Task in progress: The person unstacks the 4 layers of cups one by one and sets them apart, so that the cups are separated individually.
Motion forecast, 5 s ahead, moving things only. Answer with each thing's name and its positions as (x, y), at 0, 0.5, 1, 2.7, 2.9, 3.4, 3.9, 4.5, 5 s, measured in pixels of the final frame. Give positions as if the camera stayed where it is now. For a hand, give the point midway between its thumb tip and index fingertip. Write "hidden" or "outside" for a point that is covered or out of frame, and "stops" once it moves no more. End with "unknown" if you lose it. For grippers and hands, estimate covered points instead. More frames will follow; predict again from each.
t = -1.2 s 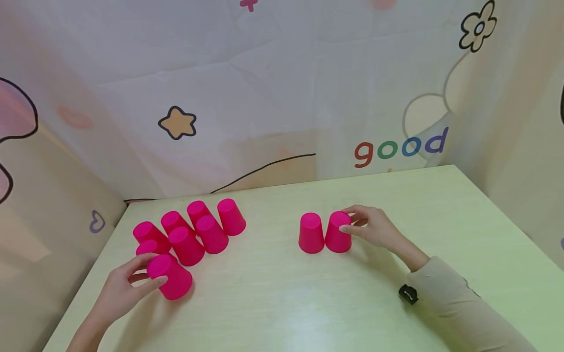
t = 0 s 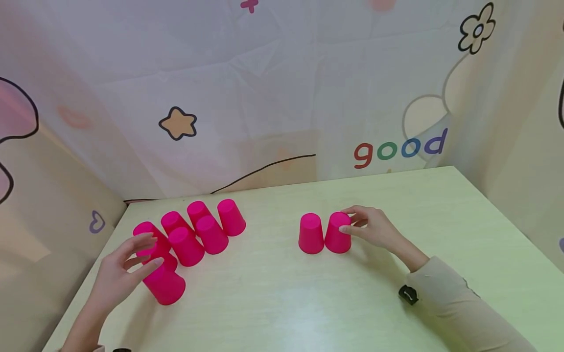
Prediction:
pink plastic cup: (311, 234) (311, 234) (311, 234) (311, 234) (311, 233) (308, 234) (300, 240) (277, 248) (252, 254)
left hand: (171, 243) (218, 238) (248, 238) (309, 217) (313, 218) (311, 221) (302, 227) (279, 234) (255, 238)

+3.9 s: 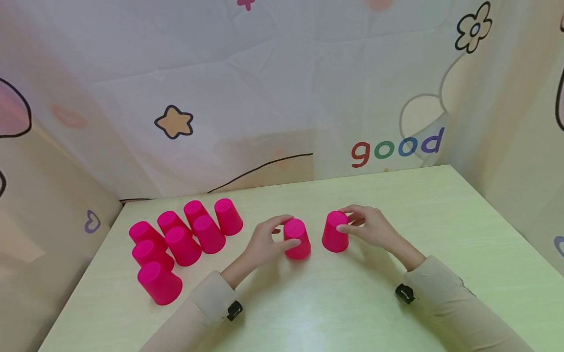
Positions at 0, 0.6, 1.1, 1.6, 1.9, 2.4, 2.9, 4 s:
pink plastic cup: (297, 240) (274, 247) (249, 253) (216, 261) (205, 264) (198, 265) stops
pink plastic cup: (336, 232) (336, 232) (336, 232) (336, 232) (336, 232) (332, 229) (300, 225) (246, 234)
left hand: (299, 226) (276, 233) (252, 238) (221, 244) (209, 246) (200, 248) stops
right hand: (338, 218) (337, 218) (338, 217) (338, 218) (338, 218) (333, 216) (304, 211) (251, 221)

